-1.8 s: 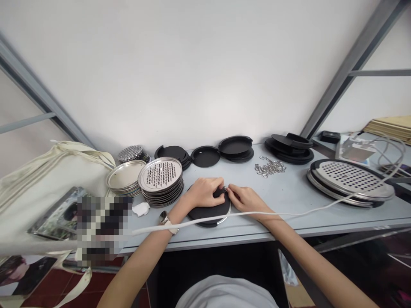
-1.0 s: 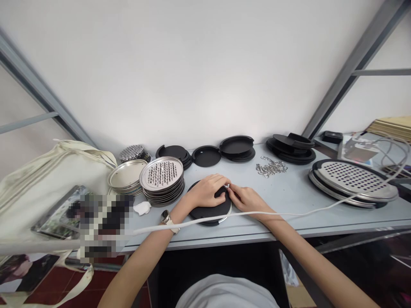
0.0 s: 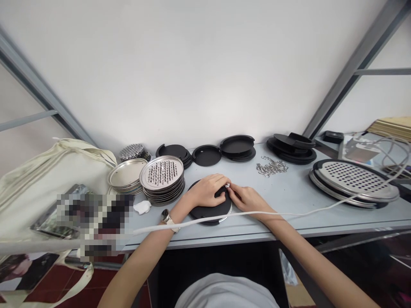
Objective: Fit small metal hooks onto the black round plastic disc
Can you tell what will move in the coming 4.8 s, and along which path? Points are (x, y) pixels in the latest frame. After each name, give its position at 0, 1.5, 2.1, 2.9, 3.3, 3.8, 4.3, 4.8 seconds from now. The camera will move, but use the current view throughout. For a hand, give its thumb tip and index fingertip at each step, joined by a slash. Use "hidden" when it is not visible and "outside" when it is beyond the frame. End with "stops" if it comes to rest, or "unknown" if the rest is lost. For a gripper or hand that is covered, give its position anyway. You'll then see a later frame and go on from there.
right hand: (230, 190)/(227, 192) (230, 189)/(229, 193) (230, 190)/(232, 197) (230, 188)/(229, 194) (230, 189)/(231, 197) stops

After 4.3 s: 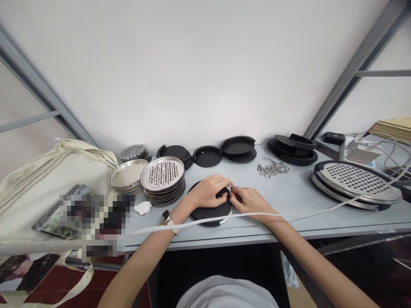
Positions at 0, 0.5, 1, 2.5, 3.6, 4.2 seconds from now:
left hand: (226, 194)/(233, 188) (226, 193)/(234, 188) (226, 192)/(233, 188) (229, 191)/(231, 187) (227, 193)/(225, 187) (227, 194)/(225, 190)

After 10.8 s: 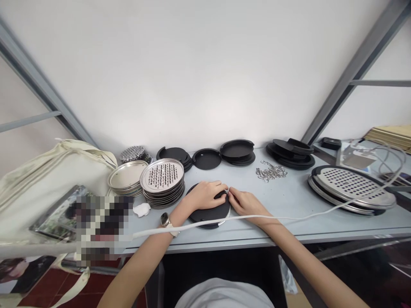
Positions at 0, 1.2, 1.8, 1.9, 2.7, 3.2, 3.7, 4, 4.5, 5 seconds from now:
left hand: (225, 195)/(227, 191) (226, 195)/(229, 190) (226, 195)/(230, 190) (226, 195)/(230, 190) (226, 195)/(235, 185) (226, 195)/(235, 190) (225, 195)/(233, 190) (224, 195)/(233, 191) (224, 195)/(229, 192) (224, 195)/(231, 189)

